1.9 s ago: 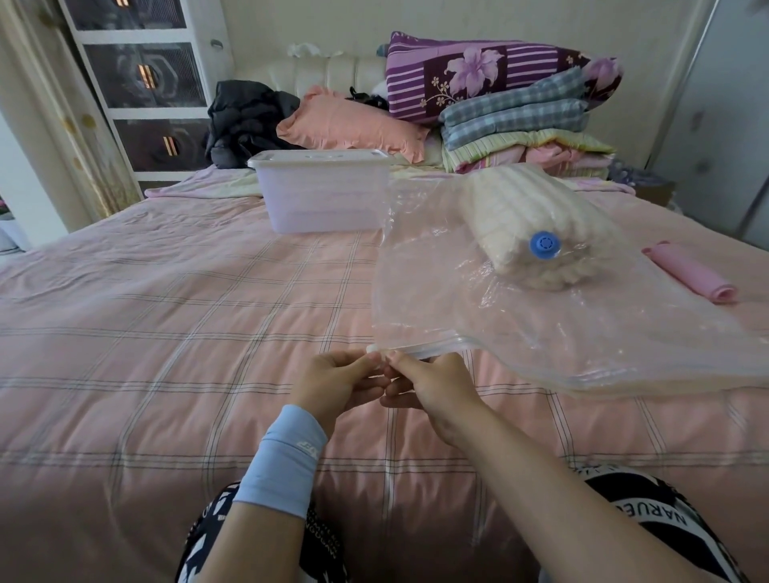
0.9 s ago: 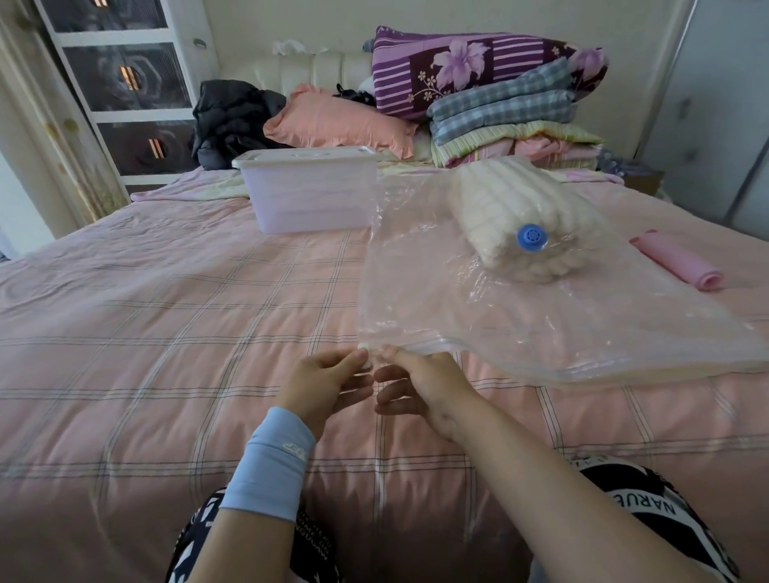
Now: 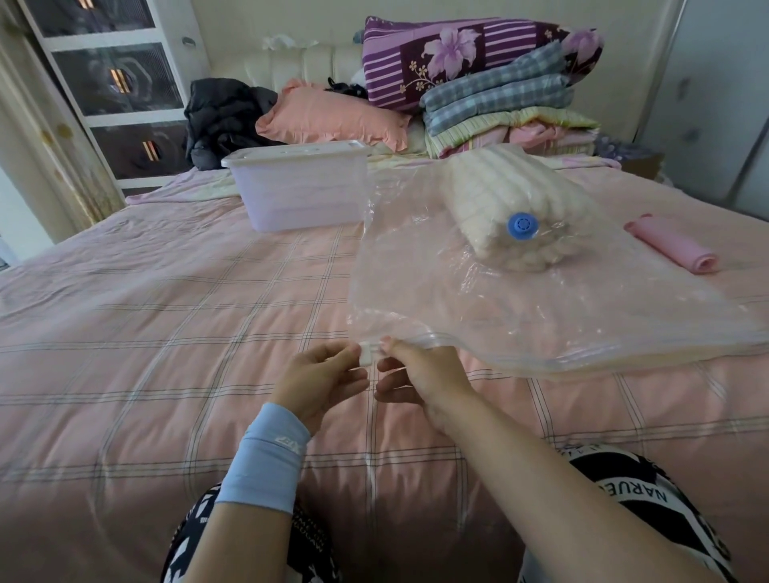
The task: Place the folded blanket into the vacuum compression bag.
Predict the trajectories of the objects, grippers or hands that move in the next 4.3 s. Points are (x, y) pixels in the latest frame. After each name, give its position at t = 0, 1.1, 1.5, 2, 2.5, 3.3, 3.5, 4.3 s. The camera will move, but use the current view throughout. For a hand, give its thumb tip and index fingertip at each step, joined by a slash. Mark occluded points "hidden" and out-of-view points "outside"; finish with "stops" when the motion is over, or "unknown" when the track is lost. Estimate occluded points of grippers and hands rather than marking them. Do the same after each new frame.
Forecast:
clear vacuum bag with cream blanket: (511, 267) (495, 270) (500, 267) (500, 267) (499, 268) (499, 266) stops
small white sealing clip: (367, 353) hidden hidden hidden hidden hidden hidden (412, 354)
left hand: (360, 347)/(363, 352) (349, 360)/(354, 363) (353, 364)/(356, 368) (359, 358)/(362, 365) (351, 353)/(352, 361) (369, 353)/(371, 358) (360, 350)/(359, 357) (404, 351)/(410, 358)
right hand: (381, 340)/(379, 352) (353, 360)/(349, 371) (375, 361)/(376, 367) (369, 355)/(366, 370) (408, 350)/(406, 355) (387, 355)/(386, 361) (410, 350)/(409, 354) (415, 349)/(413, 355)

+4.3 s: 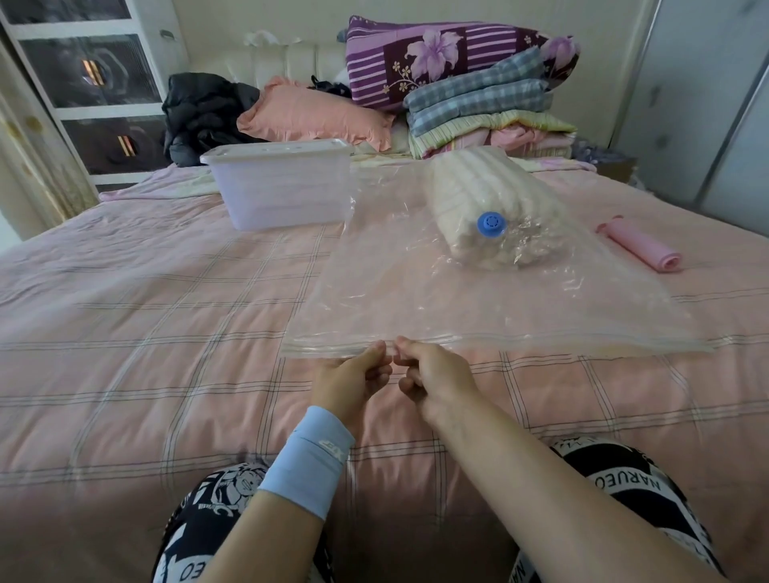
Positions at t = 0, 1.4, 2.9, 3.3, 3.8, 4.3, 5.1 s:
clear vacuum bag with cream blanket: (471, 262) (460, 260) (443, 262) (442, 259) (433, 257) (426, 253) (425, 268)
left hand: (384, 348)/(389, 354) (405, 326)/(404, 334) (499, 330)/(496, 336) (536, 324)/(536, 336) (544, 336)/(541, 345) (557, 342)/(555, 348) (544, 303)/(554, 297)
right hand: (394, 346)/(393, 351) (489, 329)/(488, 332) (557, 336)/(563, 339) (569, 336)/(568, 344) (587, 343)/(589, 346) (603, 351)/(601, 347) (666, 319)/(668, 321)

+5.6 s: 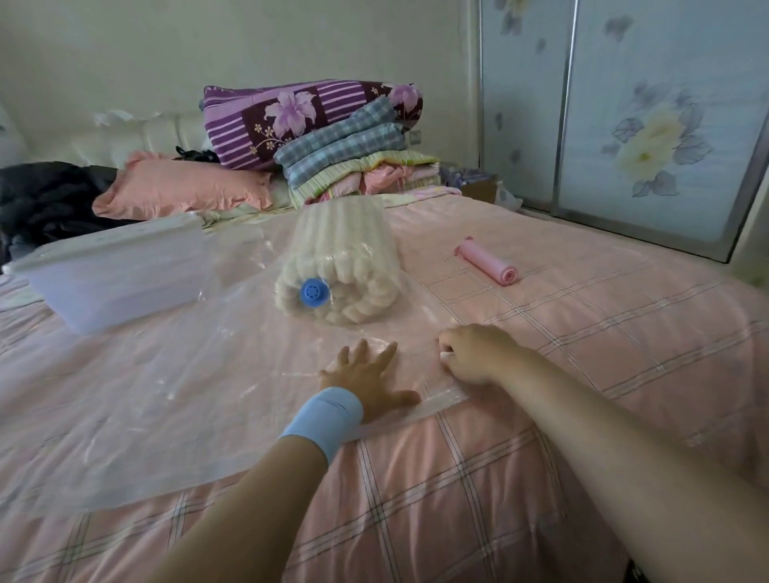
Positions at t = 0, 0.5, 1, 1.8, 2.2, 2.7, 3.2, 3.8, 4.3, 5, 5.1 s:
clear vacuum bag with cream blanket: (276, 343) (284, 338) (284, 338) (276, 332) (287, 334) stops
left hand: (417, 396)/(394, 343) (392, 337)/(386, 291) (337, 356)/(285, 293) (296, 293)/(294, 264) (314, 315)/(292, 263) (314, 316)/(288, 274) (289, 296)/(294, 278) (298, 293)/(298, 294) (299, 297)/(302, 290) (304, 298)/(301, 286) (306, 297)/(301, 289)
right hand: (440, 354)/(446, 360) (474, 302)/(471, 287) (392, 362)/(375, 299) (300, 295)/(296, 280) (301, 299)/(302, 279) (308, 303)/(308, 286) (305, 300)/(313, 280) (312, 300)/(305, 286) (309, 303)/(317, 281) (315, 301)/(298, 278) (309, 305)/(298, 277)

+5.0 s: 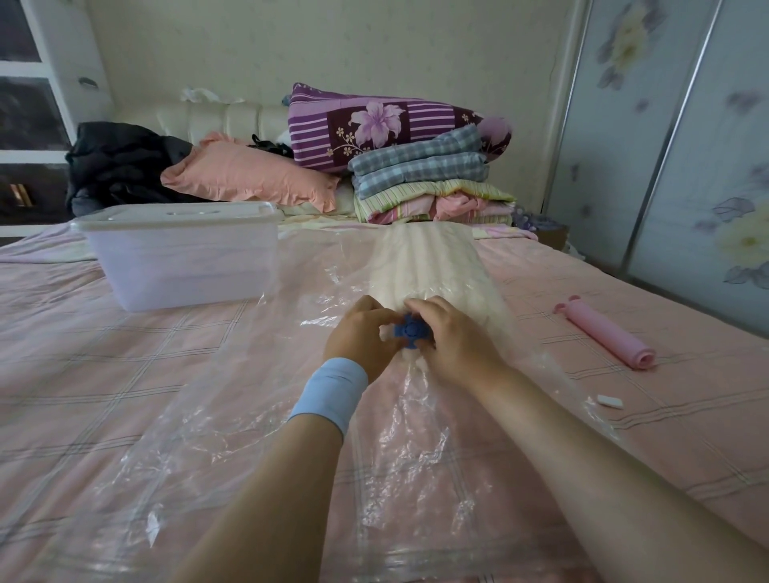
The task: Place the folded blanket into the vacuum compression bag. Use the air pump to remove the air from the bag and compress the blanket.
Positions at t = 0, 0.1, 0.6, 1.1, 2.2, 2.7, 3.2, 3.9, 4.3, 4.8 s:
clear vacuum bag with cream blanket: (373, 373) (371, 372) (393, 376) (400, 367) (400, 367) (400, 367) (377, 377) (374, 369) stops
blue valve cap: (413, 329) (413, 328) (523, 356) (635, 385) (653, 410) stops
pink hand air pump: (606, 332) (606, 332) (606, 332) (606, 332) (603, 308) (547, 292) (495, 289) (494, 303) (506, 283) (512, 272)
left hand: (408, 335)/(406, 319) (410, 335)/(403, 322) (464, 300)/(464, 305) (620, 377)/(612, 362) (610, 320)/(596, 296) (457, 314)/(456, 292) (384, 337)/(384, 327) (393, 304)/(401, 307) (403, 303)/(415, 309) (409, 303)/(422, 311)
right hand: (419, 341)/(405, 309) (411, 345)/(405, 308) (465, 316)/(465, 297) (642, 392)/(631, 369) (634, 316)/(619, 327) (503, 321)/(501, 316) (437, 315)/(444, 310) (430, 318)/(434, 301) (443, 306)/(444, 281) (451, 298)/(455, 275)

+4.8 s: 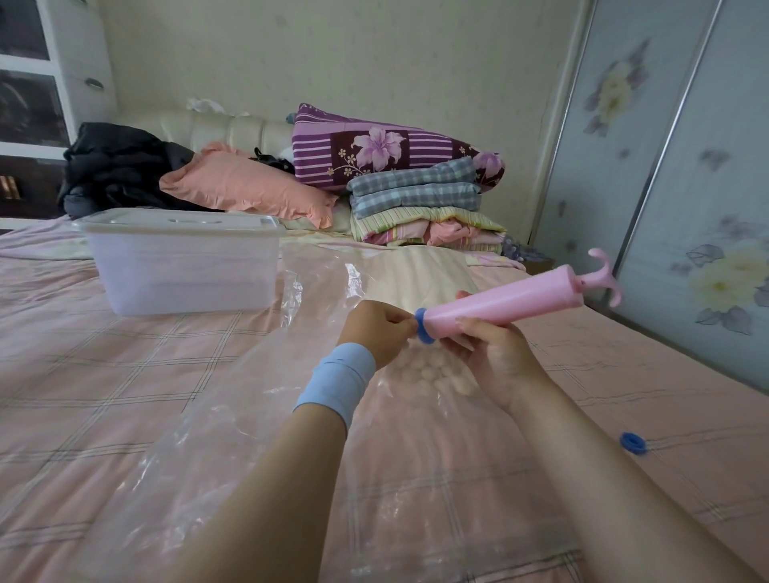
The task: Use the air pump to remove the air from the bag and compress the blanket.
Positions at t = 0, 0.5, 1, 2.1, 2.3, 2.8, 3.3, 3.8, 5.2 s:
clear vacuum bag with cream blanket: (379, 387) (379, 387) (382, 386) (390, 387) (387, 391) (377, 407) (397, 405) (414, 406) (414, 406)
pink hand air pump: (507, 303) (505, 303) (509, 298) (504, 290) (497, 290) (433, 332) (428, 325) (456, 325) (469, 330)
left hand: (410, 326)/(422, 335) (415, 319)/(423, 325) (419, 316)/(426, 321) (419, 317)/(427, 321) (427, 351)/(403, 307) (405, 399)/(384, 309) (432, 329)/(418, 298) (462, 340)/(463, 297) (462, 359)/(473, 330)
right hand: (451, 325)/(455, 302) (458, 318)/(465, 308) (460, 294)/(485, 298) (441, 295)/(483, 286) (441, 314)/(469, 294) (404, 365)/(416, 335) (445, 426)/(445, 362) (518, 325)/(499, 266) (496, 284)/(469, 249)

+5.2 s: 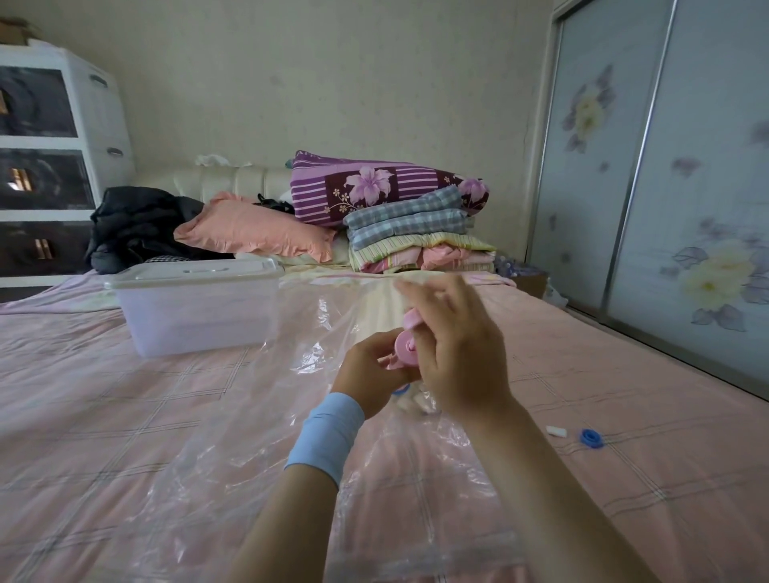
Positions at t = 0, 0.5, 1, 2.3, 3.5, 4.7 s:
pink hand air pump: (407, 349) (402, 344) (402, 344) (397, 358) (355, 329) (353, 343)
left hand: (418, 373)/(423, 348) (418, 358)/(420, 339) (415, 362)/(417, 340) (385, 373)/(407, 338) (281, 227)/(287, 221) (334, 304)/(340, 317)
right hand: (421, 314)/(402, 289) (411, 333)/(396, 327) (409, 323)/(393, 315) (395, 347)/(379, 317) (345, 349)/(353, 320) (342, 362)/(350, 332)

